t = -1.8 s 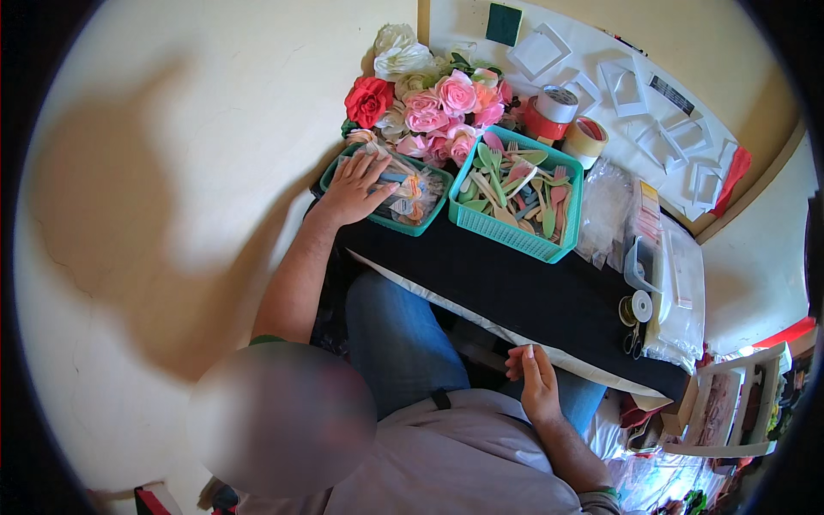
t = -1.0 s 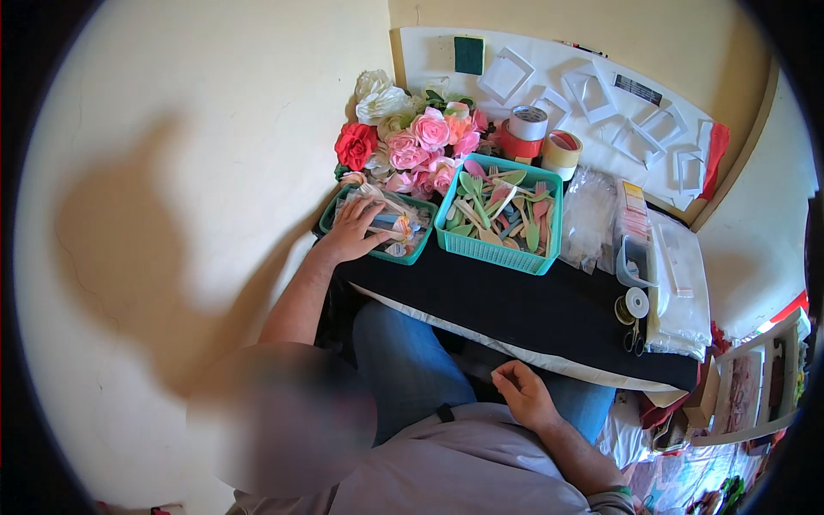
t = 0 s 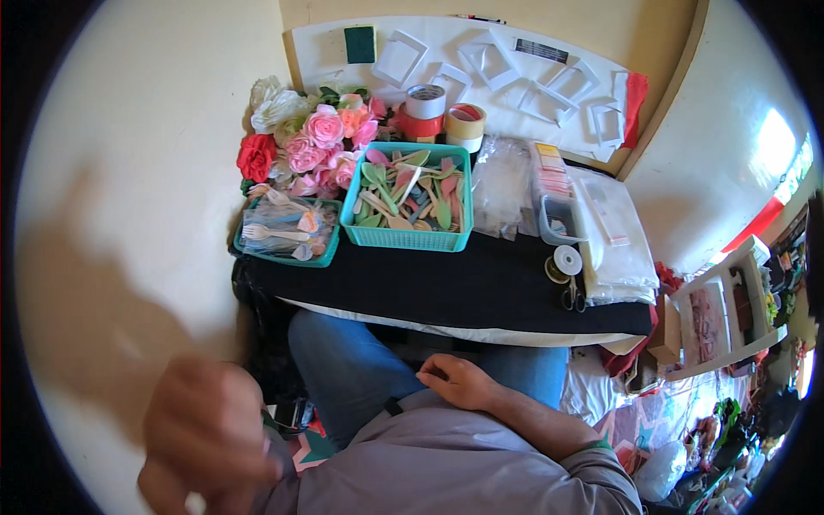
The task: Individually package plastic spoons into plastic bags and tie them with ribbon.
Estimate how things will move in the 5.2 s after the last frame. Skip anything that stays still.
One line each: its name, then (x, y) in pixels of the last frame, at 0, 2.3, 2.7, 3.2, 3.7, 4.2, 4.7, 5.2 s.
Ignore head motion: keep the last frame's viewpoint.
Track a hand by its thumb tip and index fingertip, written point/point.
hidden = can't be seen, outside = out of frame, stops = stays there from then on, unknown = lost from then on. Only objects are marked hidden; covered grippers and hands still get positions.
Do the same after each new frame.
blue plastic spoon: hidden hidden hidden hidden hidden hidden (447, 156) (476, 154)

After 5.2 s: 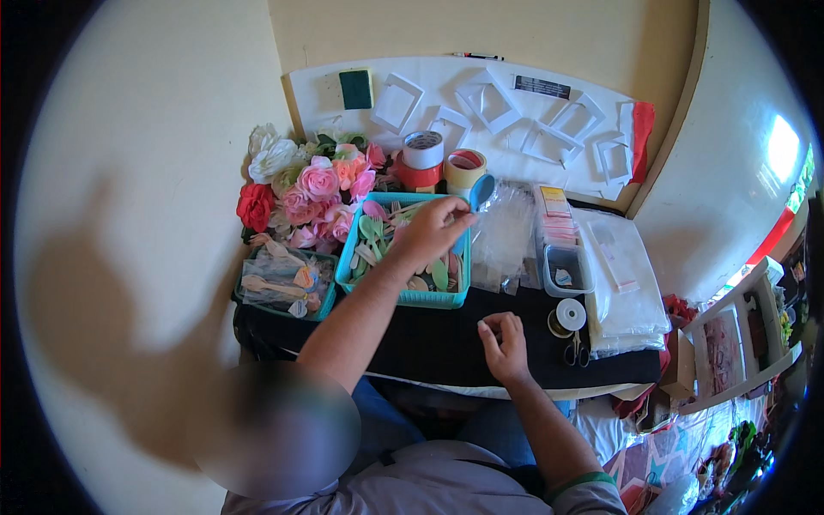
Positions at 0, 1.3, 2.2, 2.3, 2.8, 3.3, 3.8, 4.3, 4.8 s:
blue plastic spoon: (471, 206) (506, 272) (492, 280) (494, 281) (491, 282) (497, 285) (508, 284) (493, 316) (488, 339)
blue plastic fork: hidden hidden (472, 282) (478, 282) (489, 280) (496, 283) (506, 283) (494, 315) (488, 338)
left hand: (474, 220)/(468, 215) (414, 266)/(405, 260) (467, 300)/(460, 287) (476, 303)/(469, 285) (496, 312)/(487, 290) (495, 313)/(489, 291) (500, 317)/(493, 300) (485, 302)/(481, 294) (467, 334)/(462, 324)
right hand: (481, 328)/(487, 326) (502, 318)/(505, 315) (488, 325)/(493, 314) (486, 327)/(492, 314) (482, 333)/(491, 312) (478, 336)/(493, 311) (484, 331)/(499, 314) (524, 348)/(514, 338) (518, 351)/(518, 339)

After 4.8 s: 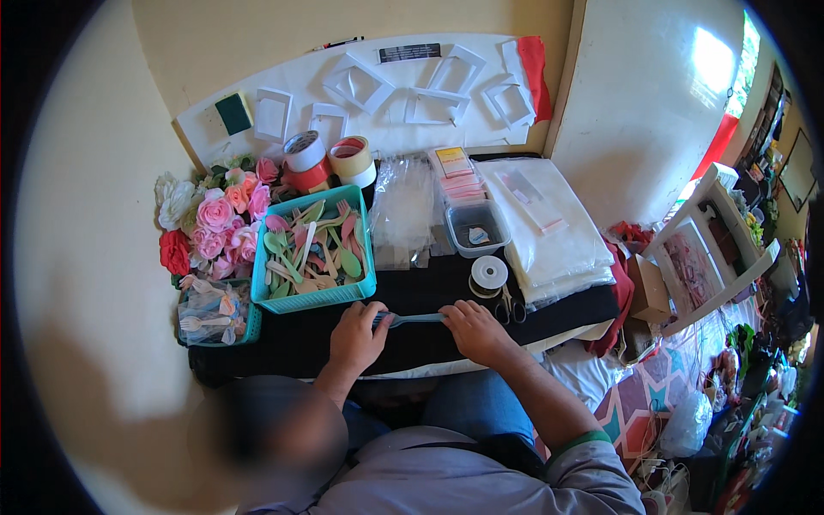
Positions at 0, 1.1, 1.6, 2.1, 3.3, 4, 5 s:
blue plastic spoon: (412, 318) (407, 321) (408, 321) (410, 321) (411, 320) (427, 316) (418, 386)
blue plastic fork: (412, 317) (408, 321) (409, 320) (411, 320) (412, 320) (428, 315) (418, 385)
clear plastic bag: hidden (400, 219) (396, 201) (394, 231) (340, 344) (340, 327) (336, 340)
left hand: (389, 318)/(382, 310) (394, 267)/(393, 257) (374, 221)/(370, 218) (359, 262)/(356, 254) (354, 316)/(353, 321) (373, 322)/(366, 304) (392, 387)/(400, 384)
right hand: (447, 323)/(444, 311) (446, 325)/(444, 308) (447, 324)/(445, 305) (453, 323)/(455, 305) (433, 317)/(437, 297) (461, 328)/(462, 317) (446, 380)/(446, 364)

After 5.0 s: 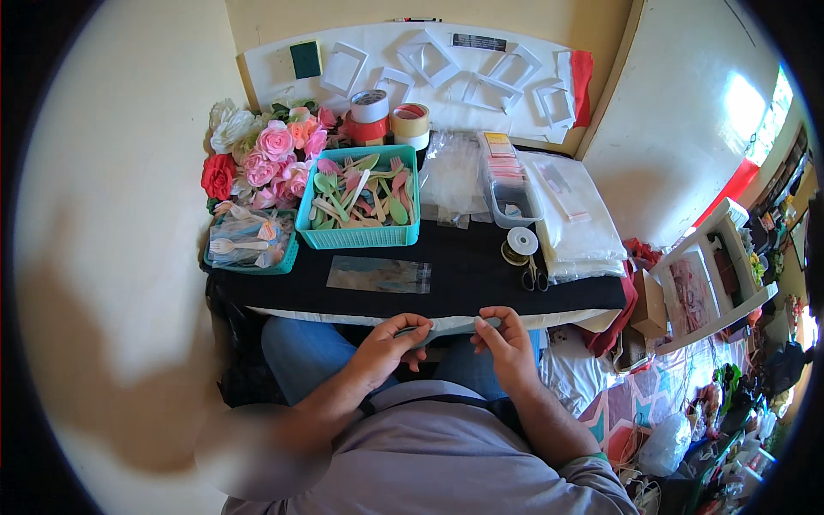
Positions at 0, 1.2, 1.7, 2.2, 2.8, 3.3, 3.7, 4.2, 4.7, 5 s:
blue plastic spoon: (449, 330) (453, 301) (453, 304) (474, 291) (479, 288) (480, 293) (466, 298) (456, 310) (444, 321) (436, 342)
blue plastic fork: (449, 328) (453, 301) (453, 303) (477, 291) (482, 288) (483, 291) (469, 297) (457, 310) (445, 321) (437, 341)
clear plastic bag: (379, 274) (379, 274) (379, 274) (378, 276) (380, 301) (390, 312) (399, 320) (420, 334) (423, 335) (426, 346)
left hand: (426, 325)/(431, 327) (433, 304)/(431, 301) (434, 306)/(432, 303) (413, 309)/(397, 273) (405, 310)/(404, 304) (404, 307)/(398, 299) (413, 308)/(413, 305) (431, 334)/(435, 315) (437, 328)/(445, 314) (440, 331)/(449, 316)
right hand: (477, 326)/(477, 313) (484, 289)/(490, 278) (477, 296)/(490, 284) (503, 287)/(517, 279) (510, 285)/(525, 277) (514, 287)/(529, 277) (500, 288)/(513, 275) (477, 299)/(488, 279) (482, 297)/(473, 289) (482, 293)/(463, 295)

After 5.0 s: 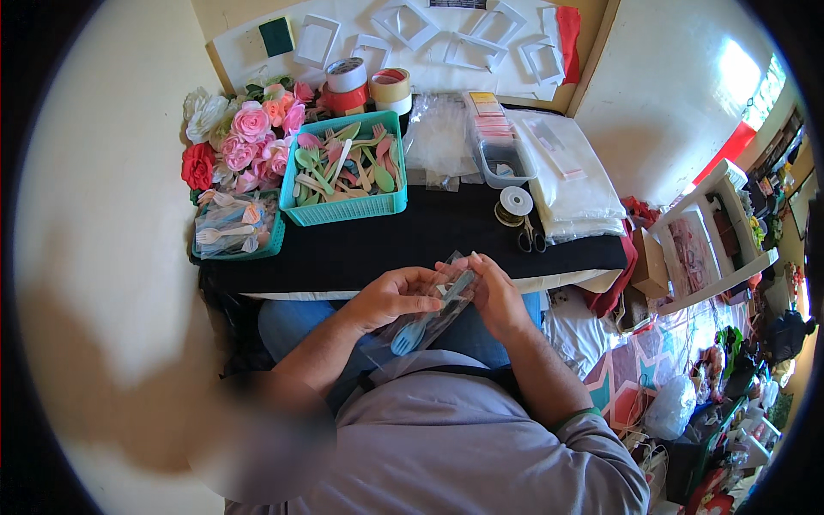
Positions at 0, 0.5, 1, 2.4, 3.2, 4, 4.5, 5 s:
blue plastic spoon: (433, 313) (423, 298) (421, 310) (400, 245) stops
blue plastic fork: (434, 312) (424, 297) (423, 308) (401, 244) hidden (401, 241) stops
clear plastic bag: (422, 318) (416, 300) (414, 310) (403, 243) (412, 237) stops
black-handled scissors: (529, 233) (529, 233) (529, 233) (529, 233) (530, 232) (535, 245) (512, 271) (493, 270)
white spool of gold ribbon: (514, 205) (514, 205) (514, 205) (514, 205) (514, 205) (514, 205) (506, 214) (500, 218)
piece of gold ribbon: hidden hidden hidden hidden hidden hidden (481, 243) (461, 247)
left hand: (437, 301)/(445, 284) (429, 286)/(441, 273) (429, 296)/(439, 289) (414, 245)/(411, 226) (455, 250)/(452, 234) (512, 241)/(505, 238) (465, 248)/(459, 253) (442, 249)/(438, 257)
right hand: (478, 258)/(458, 262) (484, 271)/(465, 261) (455, 310)/(460, 266) (433, 234)/(432, 235) (525, 241)/(528, 234) (528, 262)/(540, 245) (520, 286)/(514, 272) (492, 266)/(486, 272)

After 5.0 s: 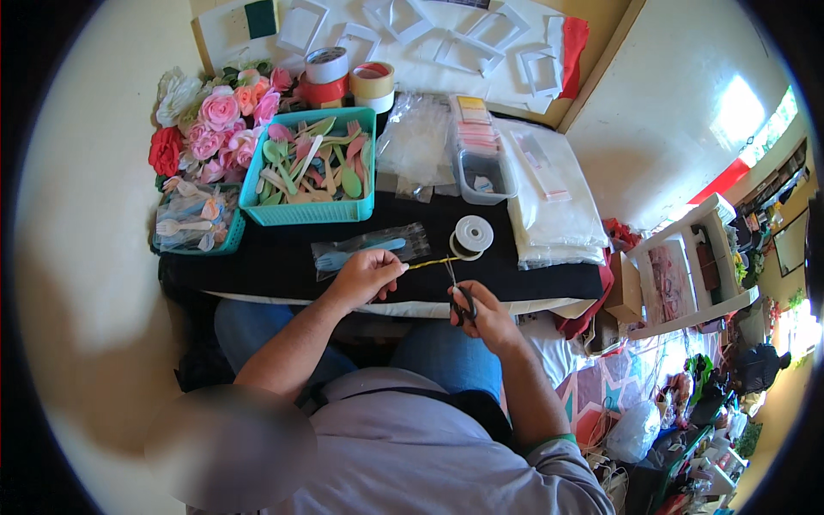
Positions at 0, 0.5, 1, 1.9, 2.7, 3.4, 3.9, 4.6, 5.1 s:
black-handled scissors: (458, 292) (453, 286) (452, 286) (514, 256) stops
white spool of gold ribbon: (472, 237) (471, 237) (471, 237) (471, 237) (476, 223) (488, 219) stops
piece of gold ribbon: (426, 264) (422, 266) (428, 265) (418, 260) (417, 266) (462, 238) (449, 242) stops
left hand: (406, 265)/(401, 272) (399, 269)/(395, 275) (412, 275)/(411, 284) (399, 270)/(404, 277) (399, 274)/(405, 279) (443, 237)/(433, 238) (479, 180)/(476, 174) (479, 189)/(473, 179) (474, 174)/(463, 174)
right hand: (457, 288)/(452, 292) (449, 285)/(446, 285) (447, 288)/(447, 285) (506, 273)/(516, 259) (469, 233)/(483, 223) (457, 238)/(453, 242) (445, 243)/(443, 247) stops

